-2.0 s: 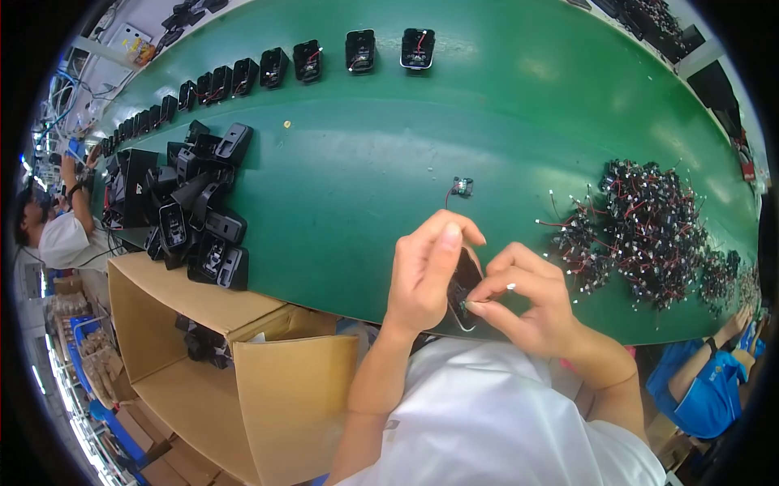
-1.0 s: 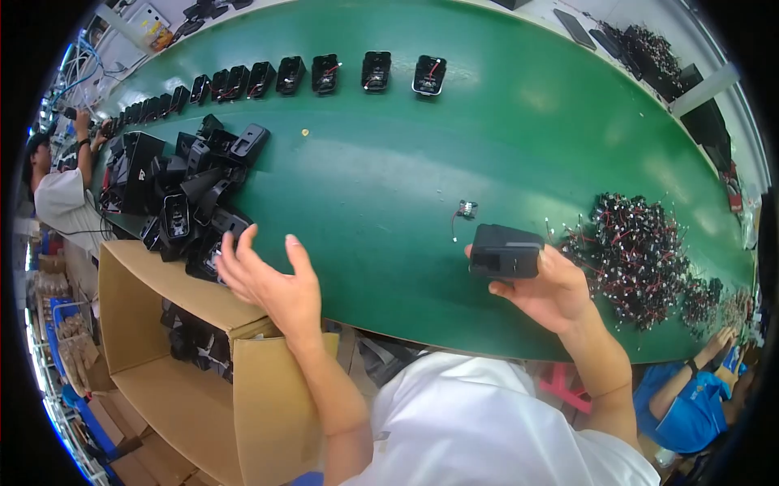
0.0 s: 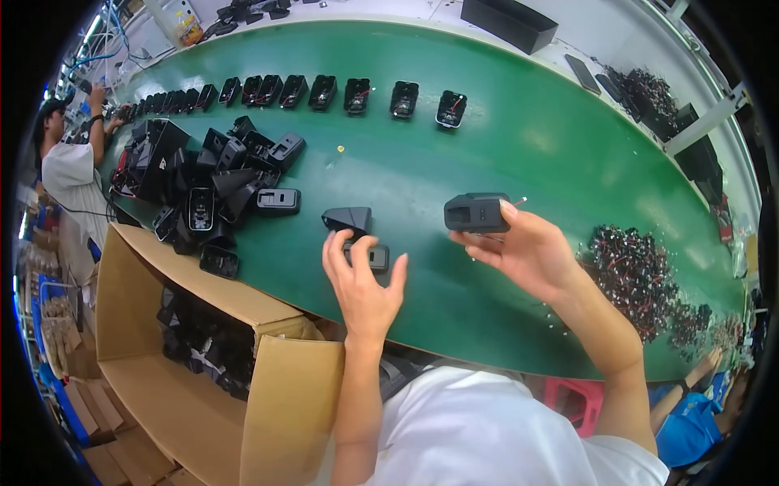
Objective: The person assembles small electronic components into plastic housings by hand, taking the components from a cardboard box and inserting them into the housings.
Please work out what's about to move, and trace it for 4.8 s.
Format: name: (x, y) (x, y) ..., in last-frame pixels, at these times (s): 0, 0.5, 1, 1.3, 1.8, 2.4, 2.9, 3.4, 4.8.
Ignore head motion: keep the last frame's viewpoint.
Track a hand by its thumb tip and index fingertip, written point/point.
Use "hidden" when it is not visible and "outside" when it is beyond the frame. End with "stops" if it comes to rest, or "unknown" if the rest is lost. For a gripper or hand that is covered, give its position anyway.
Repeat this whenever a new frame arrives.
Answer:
black plastic housing: (476, 213) (466, 270) (494, 133) (485, 119) stops
black plastic housing: (368, 258) (362, 257) (362, 257) (362, 257) (362, 257) (433, 278) (483, 301) (487, 302) (498, 140)
black plastic housing: (347, 220) (350, 203) stops
small wired circuit board: (483, 233) (483, 233) (483, 233) (483, 233) (483, 233) (494, 284) (479, 312) (478, 320) hidden
left hand: (399, 260)/(373, 241) (476, 300)/(470, 255) (444, 456)/(455, 454) (402, 480)/(418, 476) (412, 356)/(405, 333) (425, 307)/(409, 257) (448, 338)/(472, 298) (455, 345)/(469, 304) (372, 202)/(334, 178)
right hand: (507, 200)/(468, 205) (504, 268)/(468, 272) (492, 169)/(506, 153) (476, 141)/(485, 129) (484, 247)/(480, 232) (507, 288)/(510, 281) (482, 315)/(493, 310) (484, 324)/(491, 322) (492, 166)/(503, 152)

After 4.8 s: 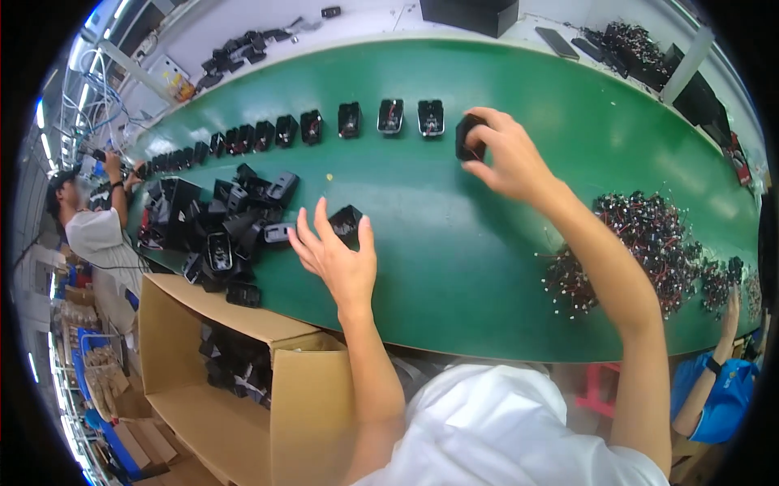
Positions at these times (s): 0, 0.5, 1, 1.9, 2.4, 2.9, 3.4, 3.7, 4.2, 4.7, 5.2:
black plastic housing: (470, 137) (459, 123) stops
black plastic housing: (346, 226) (389, 236) (446, 266) (475, 257) (482, 254) (482, 254) (490, 279) (495, 282) (506, 282) (528, 257) (496, 180)
black plastic housing: (279, 234) (279, 234) (279, 234) (279, 234) (279, 234) (279, 234) (279, 234) (279, 234) (279, 234) (279, 234) (296, 228)
small wired circuit board: hidden hidden hidden (519, 269) (502, 309) (516, 293) (506, 294) (499, 299) (504, 299) hidden hidden
left hand: (364, 220)/(327, 204) (410, 245)/(395, 214) (460, 281)/(463, 256) (504, 292)/(499, 263) (497, 294)/(494, 278) (488, 291)/(461, 245) (483, 291)/(492, 268) (467, 274)/(497, 265) (481, 271)/(506, 267) (474, 258)/(477, 260) (341, 233)/(314, 228)
right hand: (472, 163)/(479, 147) (515, 186)/(514, 157) (556, 247)/(565, 243) (540, 259)/(546, 261) (512, 323)/(510, 297) (516, 298)/(522, 292) (510, 296)/(512, 285) (506, 301)/(512, 292) (513, 303)/(516, 287) (549, 292)/(524, 262) (504, 189)/(492, 182)

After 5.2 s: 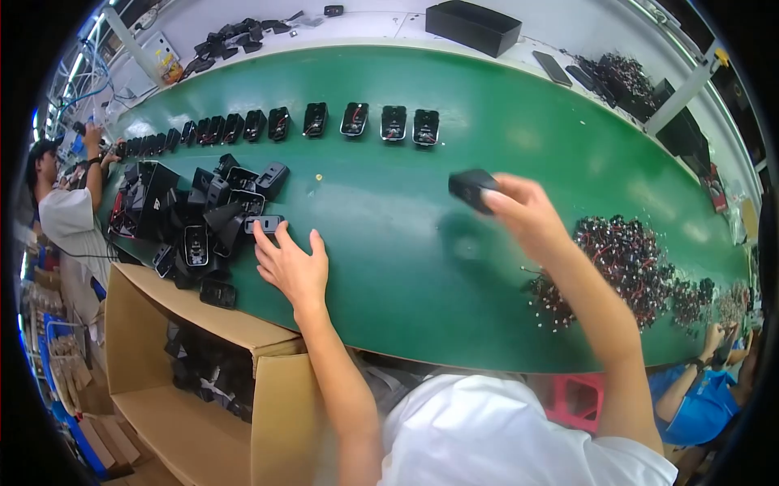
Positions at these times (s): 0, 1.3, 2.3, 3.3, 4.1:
black plastic housing: (475, 191) (443, 133) stops
black plastic housing: (264, 225) (461, 263) (502, 288) (515, 287) (508, 288)
small wired circuit board: hidden hidden hidden (528, 287) (500, 311)
left hand: (310, 234)/(283, 226) (443, 279)/(427, 239) (479, 306)/(474, 266) (490, 303)/(489, 255) (498, 310)/(496, 265)
right hand: (483, 200)/(470, 191) (546, 274)/(549, 247) (559, 265)/(560, 248) (536, 292)/(541, 284) (511, 323)/(513, 307)

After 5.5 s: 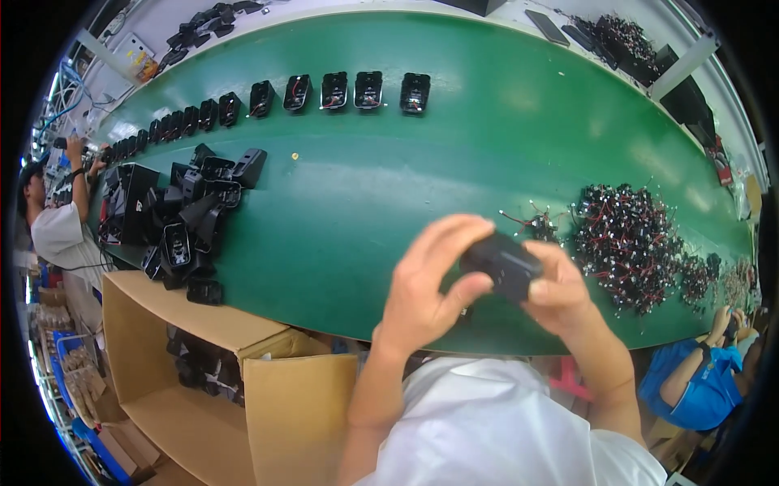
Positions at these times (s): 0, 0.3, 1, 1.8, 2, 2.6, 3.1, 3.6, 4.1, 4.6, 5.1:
black plastic housing: (502, 266) (472, 109) (447, 103) (438, 97) stops
black plastic housing: (250, 166) hidden hidden (341, 273) (397, 280) (459, 296) (473, 288) (480, 287) (481, 290) (477, 282) (484, 271)
left hand: (498, 286)/(482, 227) (314, 135)/(273, 125) (332, 177)/(294, 157) (353, 286)/(326, 249) (391, 307)/(377, 244) (439, 321)/(451, 265) (470, 300)/(472, 257) (466, 294)/(475, 255) (471, 292)/(478, 254) (463, 294)/(472, 251) (451, 264)/(445, 225)
right hand: (536, 292)/(495, 262) (471, 133)/(480, 112) (461, 127)/(466, 106) (466, 310)/(468, 301) (474, 325)/(479, 312) (468, 319)/(477, 311) (475, 320)/(481, 307) (484, 312)/(490, 305) (490, 312)/(495, 305) (481, 318)/(484, 301) (495, 309)/(500, 278)

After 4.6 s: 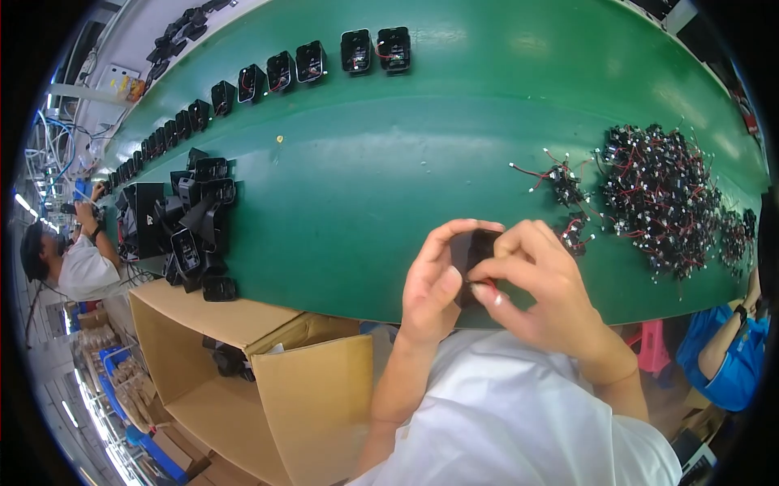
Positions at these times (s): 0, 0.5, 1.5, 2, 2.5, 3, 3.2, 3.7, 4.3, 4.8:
black plastic housing: (475, 261) (476, 250) (416, 41) stops
black plastic housing: hidden hidden (258, 173) (435, 186) (461, 212) (467, 225) (483, 231) (516, 261) (513, 271) (512, 261)
small wired circuit board: hidden hidden hidden hidden hidden (588, 224) (585, 219) (570, 264) (517, 292) (517, 278)
tangled bunch of wired components: (570, 233) (570, 233) (570, 233) (570, 233) (551, 221) stops
left hand: (458, 277)/(470, 220) (437, 243)/(432, 194) (266, 168)/(229, 171) (430, 210)/(427, 195) (462, 230)/(429, 186) (472, 244)/(433, 192) (482, 256)/(444, 198) (496, 274)/(502, 207) (494, 276)/(516, 222) (504, 265)/(516, 212)
right hand: (487, 299)/(487, 281) (501, 291)/(502, 254) (543, 178)/(541, 142) (561, 275)/(566, 230) (568, 236)/(574, 192) (621, 238)/(627, 220) (580, 228)/(591, 221) (572, 274)/(576, 264) (527, 294)/(526, 291) (522, 307)/(527, 270)

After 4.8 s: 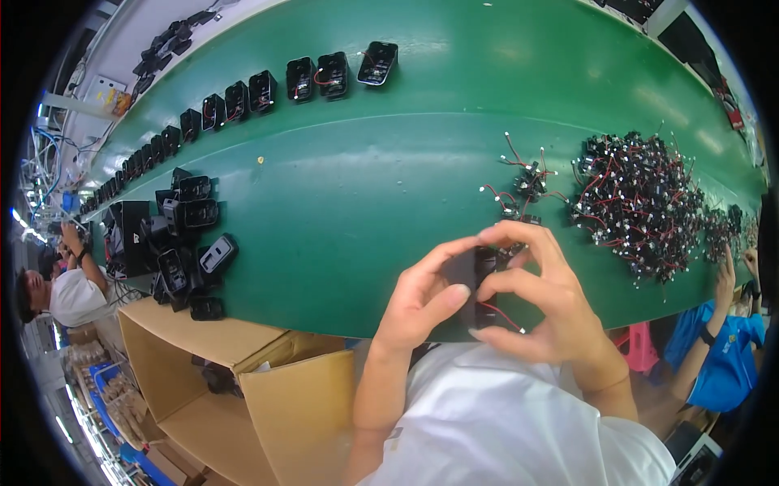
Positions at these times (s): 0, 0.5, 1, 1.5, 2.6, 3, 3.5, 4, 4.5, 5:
black plastic housing: (472, 287) (615, 228) (438, 59) (415, 65) stops
black plastic housing: (217, 254) (217, 254) (222, 245) (272, 216) (461, 271) (467, 275) (468, 272) (478, 263) (479, 264) (497, 276)
small wired circuit board: hidden hidden hidden hidden (491, 260) (499, 263) (497, 269) (482, 275) (480, 278) hidden
left hand: (464, 291)/(479, 235) (394, 261)/(367, 219) (276, 234)/(238, 232) (309, 229)/(256, 204) (477, 264)/(486, 229) (480, 280)/(483, 239) (411, 239)/(483, 224) (449, 297)/(469, 213) (471, 318)/(470, 221) (550, 321)/(487, 223)
right hand: (487, 331)/(489, 295) (622, 254)/(612, 215) (439, 84)/(445, 69) (521, 136)/(523, 101) (496, 258)/(500, 242) (507, 261)/(507, 245) (511, 264)/(512, 261) (495, 276)/(503, 274) (493, 285)/(496, 274) (534, 285)/(523, 247)

